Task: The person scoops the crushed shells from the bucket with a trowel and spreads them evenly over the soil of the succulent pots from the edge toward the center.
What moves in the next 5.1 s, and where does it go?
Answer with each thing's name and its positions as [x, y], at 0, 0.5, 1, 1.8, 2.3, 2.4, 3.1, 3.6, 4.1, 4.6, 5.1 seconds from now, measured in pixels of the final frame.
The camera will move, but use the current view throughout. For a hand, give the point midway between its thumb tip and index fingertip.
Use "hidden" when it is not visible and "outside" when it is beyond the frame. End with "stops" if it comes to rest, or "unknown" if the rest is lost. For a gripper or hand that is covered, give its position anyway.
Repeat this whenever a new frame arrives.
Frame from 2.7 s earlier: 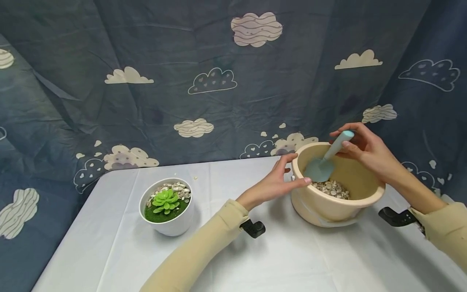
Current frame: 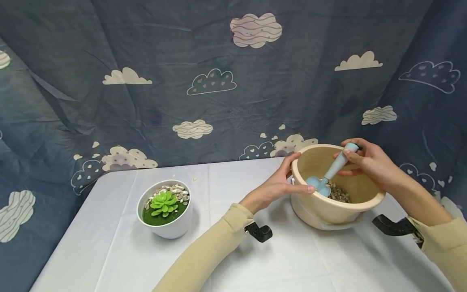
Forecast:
light blue trowel: [330, 174] [333, 172] [341, 168] [350, 164] [352, 163] [352, 163] [352, 166] [341, 166] [324, 168] [311, 167] [301, 165]
left hand: [312, 169] [312, 169] [312, 168] [311, 167] [309, 167] [309, 168] [305, 180] [293, 193] [275, 199] [257, 208] [239, 220]
right hand: [346, 148] [356, 146] [373, 144] [390, 145] [393, 144] [394, 144] [396, 146] [385, 147] [366, 149] [352, 149] [341, 148]

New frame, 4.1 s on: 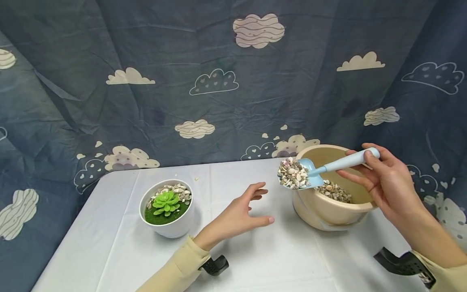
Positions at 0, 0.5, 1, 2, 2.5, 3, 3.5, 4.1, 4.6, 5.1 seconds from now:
light blue trowel: [326, 168] [313, 168] [303, 166] [284, 166] [276, 167] [263, 172] [245, 180] [230, 181] [220, 180] [217, 179]
left hand: [277, 199] [259, 208] [241, 220] [174, 238] [161, 221] [158, 210] [161, 204] [165, 200] stops
right hand: [369, 150] [354, 149] [343, 148] [323, 147] [314, 149] [301, 153] [282, 161] [263, 165] [254, 165] [251, 165]

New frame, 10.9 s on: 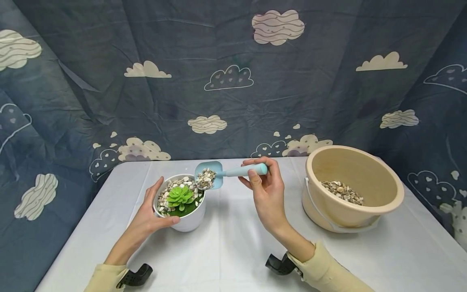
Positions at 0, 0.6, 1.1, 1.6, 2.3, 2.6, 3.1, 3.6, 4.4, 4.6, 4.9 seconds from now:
right hand: [257, 166] [256, 166] [253, 167] [253, 167] [250, 167] [250, 167] [250, 168] [249, 168] [245, 172] stops

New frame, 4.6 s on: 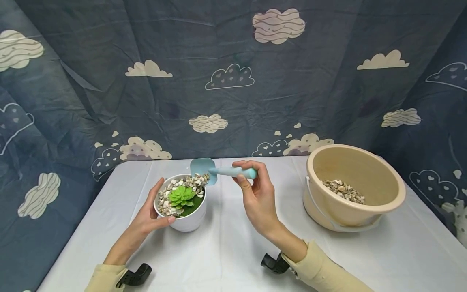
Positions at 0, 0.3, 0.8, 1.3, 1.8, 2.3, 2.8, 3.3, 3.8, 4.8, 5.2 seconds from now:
light blue trowel: [221, 171] [220, 172] [220, 172] [220, 172] [218, 173] [219, 173] [226, 168] [239, 164] [255, 160] [311, 153] [331, 156]
left hand: [177, 196] [178, 196] [178, 196] [177, 196] [177, 197] [177, 197] [177, 197] [172, 203] [166, 223] [219, 236] [239, 221]
right hand: [245, 172] [243, 173] [242, 173] [242, 175] [240, 178] [241, 179] [252, 172] [270, 161] [291, 155] [359, 148] [383, 149]

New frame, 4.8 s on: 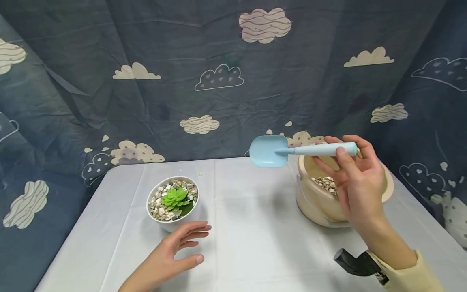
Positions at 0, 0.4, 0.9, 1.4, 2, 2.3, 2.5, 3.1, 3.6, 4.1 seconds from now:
light blue trowel: [299, 151] [319, 153] [344, 153] [369, 148] [348, 153] [342, 157] [340, 161] [343, 176] [339, 179] [334, 174]
left hand: [211, 237] [231, 221] [251, 205] [275, 189] [308, 167] [318, 166] stops
right hand: [345, 144] [368, 145] [399, 143] [424, 128] [378, 132] [360, 140] [356, 144] [349, 152] [344, 157] [349, 149]

